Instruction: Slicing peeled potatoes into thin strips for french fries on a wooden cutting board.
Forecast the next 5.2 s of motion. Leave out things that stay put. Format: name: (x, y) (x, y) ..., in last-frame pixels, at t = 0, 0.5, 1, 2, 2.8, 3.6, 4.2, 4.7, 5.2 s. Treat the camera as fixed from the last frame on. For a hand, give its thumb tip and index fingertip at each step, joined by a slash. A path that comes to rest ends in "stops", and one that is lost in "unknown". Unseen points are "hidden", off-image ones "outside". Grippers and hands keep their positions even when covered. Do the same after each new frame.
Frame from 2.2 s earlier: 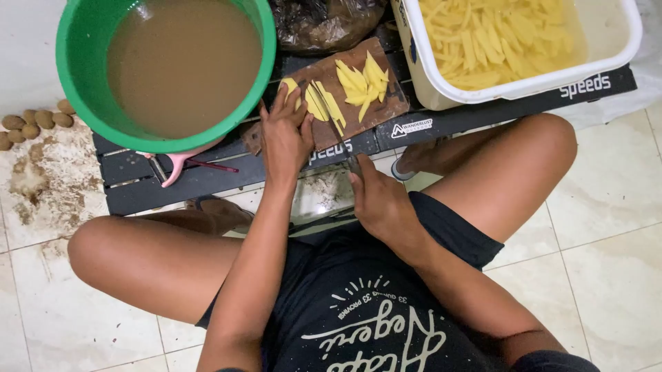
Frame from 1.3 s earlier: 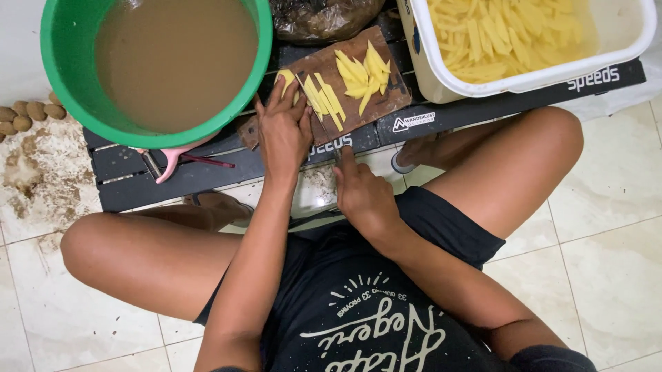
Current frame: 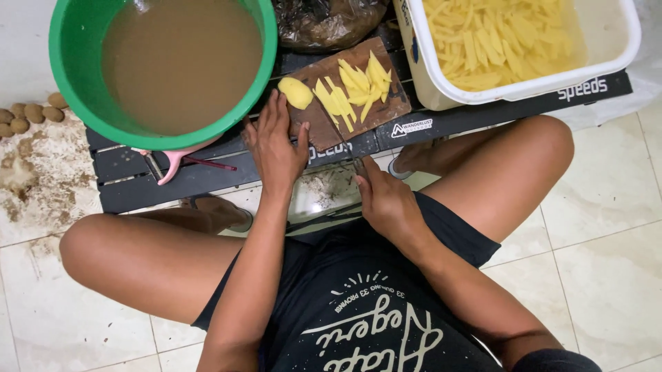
kitchen knife with wooden handle: (348, 145) (346, 144) (367, 128) (384, 127) (388, 144) (351, 146) (342, 145) (334, 143) (348, 159)
peeled potato slab: (296, 93) (296, 93) (296, 93) (296, 93) (296, 93) (316, 109) (317, 107) stops
left hand: (307, 125)/(285, 95) (305, 125)/(299, 98) (306, 124)/(303, 99) (385, 130)/(376, 104) (324, 118)/(293, 87) (322, 127)/(309, 100) (318, 117)/(309, 96) stops
right hand: (360, 177)/(367, 155) (356, 174)/(363, 154) (371, 162)/(384, 138) (392, 163)/(399, 137) (392, 180)/(403, 154) (360, 177)/(368, 152) (348, 176)/(354, 154) (343, 179)/(353, 157) (359, 198)/(368, 172)

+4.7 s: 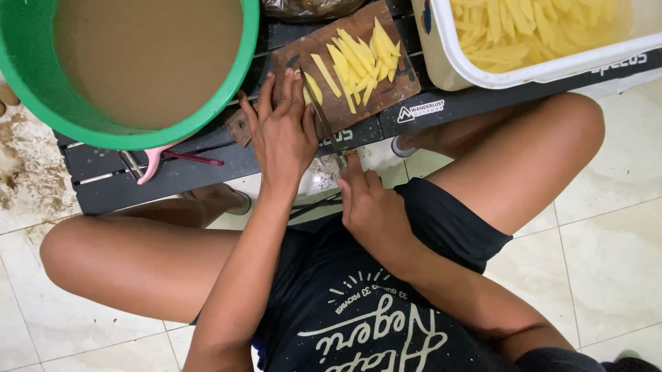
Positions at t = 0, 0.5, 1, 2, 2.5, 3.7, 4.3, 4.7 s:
kitchen knife with wooden handle: (330, 137) (346, 155) (363, 146) (335, 140) (326, 122) (332, 140) stops
right hand: (340, 179)/(351, 153) (358, 200)/(368, 169) (376, 193)/(382, 162) (349, 183)/(354, 155) (339, 167)/(343, 138) (344, 181)/(351, 153) (338, 179)/(347, 154) (344, 178)/(349, 154)

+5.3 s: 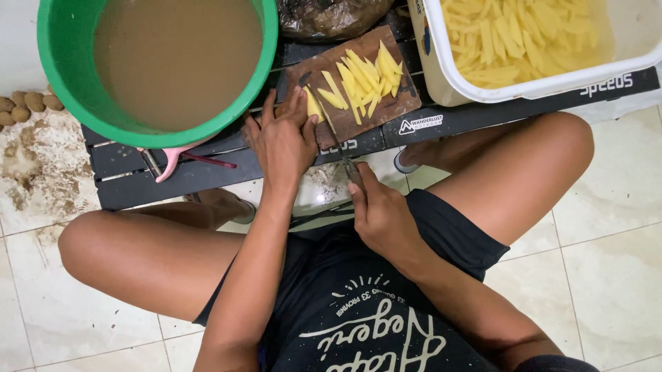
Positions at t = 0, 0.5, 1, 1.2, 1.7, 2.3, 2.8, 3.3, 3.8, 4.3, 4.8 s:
kitchen knife with wooden handle: (340, 149) (334, 152) (330, 147) (338, 157) (341, 151) (338, 149) (339, 150) (346, 152) (364, 152) (347, 152) (342, 153)
right hand: (352, 185)/(359, 163) (340, 188)/(353, 162) (337, 179)/(349, 156) (349, 193)/(358, 170) (352, 186)/(360, 160) (348, 186)/(355, 161) (349, 183)/(359, 159) (359, 188)/(369, 165) (384, 188)/(386, 169) (359, 186)/(367, 162) (353, 190)/(360, 163)

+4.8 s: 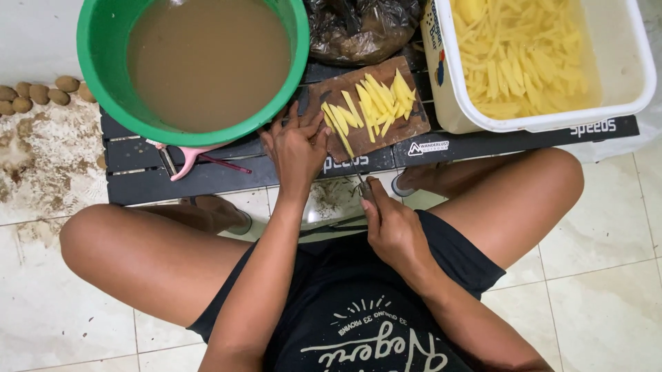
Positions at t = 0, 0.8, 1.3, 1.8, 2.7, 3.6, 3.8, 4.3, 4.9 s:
kitchen knife with wooden handle: (356, 166) (367, 184) (361, 179) (368, 186) (366, 184) (366, 183) (369, 184) (372, 194) (355, 163)
left hand: (328, 131)/(325, 114) (331, 129)/(328, 113) (329, 130)/(326, 113) (329, 128)/(326, 111) (328, 131)/(329, 109) (330, 118)/(329, 103) (332, 118)/(330, 103) (328, 120)/(328, 107) (326, 120)/(327, 111)
right hand: (365, 201)/(371, 177) (376, 220)/(381, 191) (369, 214)/(376, 188) (379, 222)/(383, 194) (378, 219)/(381, 190) (378, 218)/(381, 193) (380, 219)/(383, 193) (386, 233)/(390, 209) (366, 194)/(371, 170)

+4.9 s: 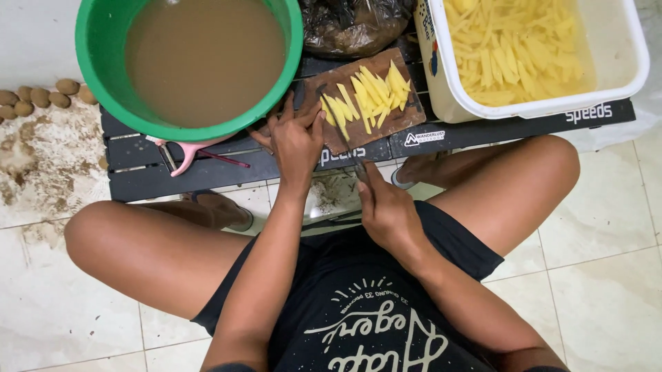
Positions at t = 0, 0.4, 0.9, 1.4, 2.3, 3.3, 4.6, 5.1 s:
kitchen knife with wooden handle: (352, 153) (344, 148) (343, 149) (341, 149) (385, 141) (422, 172) (447, 171) (547, 115)
wooden cutting board: (357, 103) (357, 103) (357, 103) (357, 103) (357, 103) (353, 108) (344, 133) (439, 41)
pile of potato strips: (374, 95) (374, 95) (374, 95) (374, 95) (369, 99) (367, 103) (361, 124) (499, 22)
left hand: (323, 113)/(323, 104) (322, 112)/(322, 103) (323, 112)/(324, 102) (323, 113)/(324, 104) (380, 160)/(384, 138) (309, 154)/(297, 119) (298, 205)/(284, 182) (384, 93)/(361, 69)
right hand: (362, 183)/(367, 160) (354, 181)/(361, 158) (353, 180)/(359, 159) (347, 181)/(355, 158) (392, 174)/(399, 145) (433, 209)/(452, 178) (453, 200)/(465, 172) (557, 167)/(558, 141)

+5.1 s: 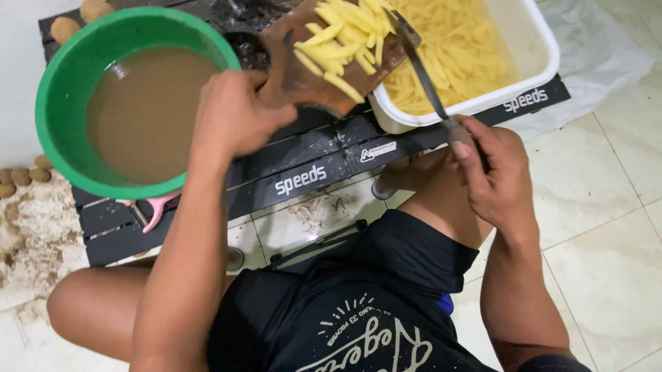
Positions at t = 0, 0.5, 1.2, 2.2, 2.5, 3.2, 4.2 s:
kitchen knife with wooden handle: (434, 99) (402, 91) (482, 80) (457, 66) (460, 61) (449, 97) (473, 94)
wooden cutting board: (336, 54) (385, 48) (381, 47) (360, 65) (377, 40) (361, 36) (293, 171)
pile of potato strips: (343, 34) (427, 32) (517, 55) stops
left hand: (289, 112)/(267, 95) (342, 71)/(308, 51) (329, 64)/(297, 53) (298, 94)/(274, 87) (331, 79)/(302, 80) (317, 76)/(292, 69) (255, 236)/(242, 207)
right hand: (456, 143)/(452, 120) (422, 129)/(429, 105) (502, 93)/(495, 98) (481, 95)/(465, 90) (490, 92)/(464, 88) (472, 124)/(476, 113) (480, 134)/(493, 121)

